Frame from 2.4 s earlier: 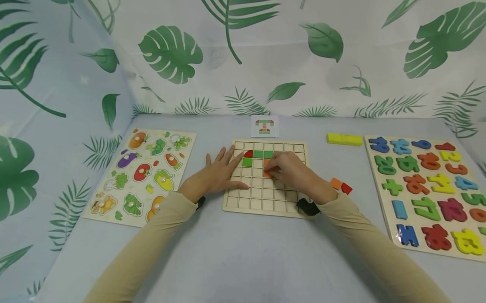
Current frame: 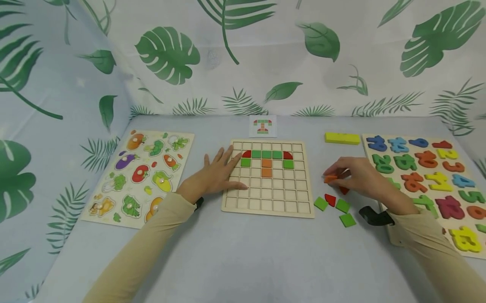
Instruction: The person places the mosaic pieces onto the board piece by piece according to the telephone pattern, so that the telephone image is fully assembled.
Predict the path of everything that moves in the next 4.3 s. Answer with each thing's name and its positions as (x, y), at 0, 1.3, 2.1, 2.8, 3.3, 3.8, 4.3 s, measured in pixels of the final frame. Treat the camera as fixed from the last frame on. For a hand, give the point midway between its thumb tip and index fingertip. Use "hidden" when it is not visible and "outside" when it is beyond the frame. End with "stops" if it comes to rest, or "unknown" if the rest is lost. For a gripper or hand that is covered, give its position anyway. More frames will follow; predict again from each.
orange square tile: (330, 178) (267, 180) stops
right hand: (334, 180) (276, 179) (273, 182) (274, 183) (288, 179) (340, 183) (350, 189)

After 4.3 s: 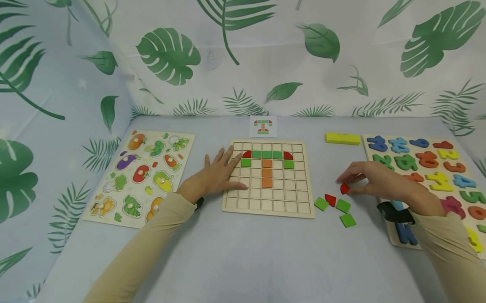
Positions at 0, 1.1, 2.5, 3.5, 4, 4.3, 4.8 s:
red quarter-circle tile: (345, 189) (334, 181) (278, 183) stops
right hand: (350, 189) (337, 185) (284, 182) (282, 183) (282, 184) (297, 181) (330, 198)

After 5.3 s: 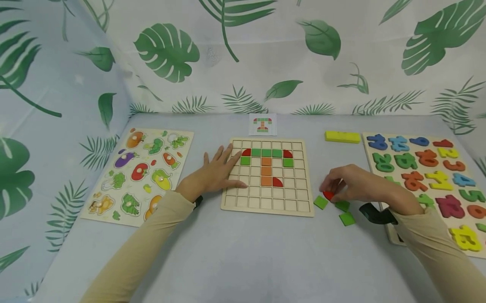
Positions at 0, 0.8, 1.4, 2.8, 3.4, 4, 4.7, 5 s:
red quarter-circle tile: (329, 194) (329, 190) (285, 173) (255, 182) stops
right hand: (333, 198) (333, 194) (290, 179) (262, 181) (262, 182) (261, 184) (286, 182) (313, 193)

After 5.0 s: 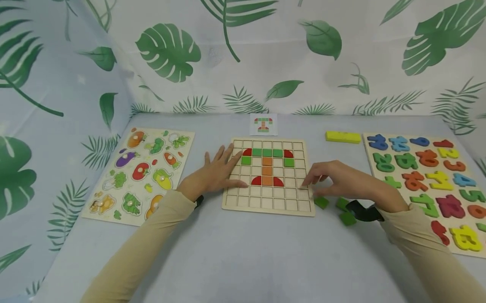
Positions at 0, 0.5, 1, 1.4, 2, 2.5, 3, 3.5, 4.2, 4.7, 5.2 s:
green square tile: (321, 202) (322, 202) (324, 202) (320, 198) (276, 182) (257, 188) stops
right hand: (314, 193) (327, 205) (327, 206) (325, 200) (283, 183) (263, 186) (262, 187) (262, 189) (263, 190) (265, 191) (315, 192)

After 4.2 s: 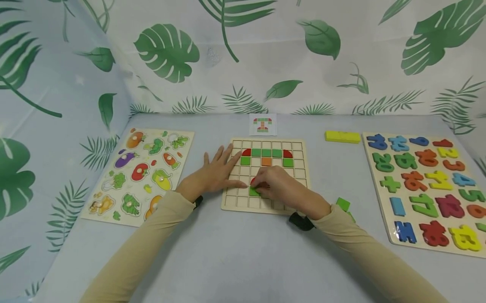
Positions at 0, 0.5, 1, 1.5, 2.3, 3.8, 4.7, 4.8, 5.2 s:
green square tile: (342, 204) (342, 204) (342, 204) (341, 203) (331, 192) (273, 183) (266, 191) stops
right hand: (262, 191) (265, 191) (314, 193) (340, 204) (333, 196) (281, 182) (273, 189) stops

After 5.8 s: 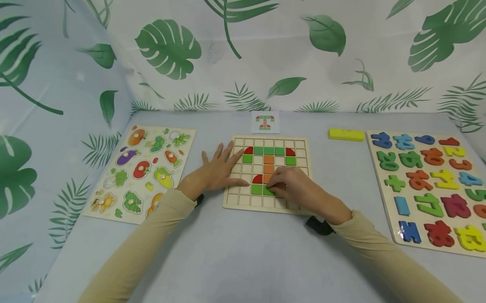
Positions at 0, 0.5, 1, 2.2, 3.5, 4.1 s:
green square tile: (351, 218) (351, 218) (351, 218) (348, 216) (281, 189) (280, 191)
right hand: (277, 191) (286, 193) (336, 206) (352, 218) (289, 187) (288, 190)

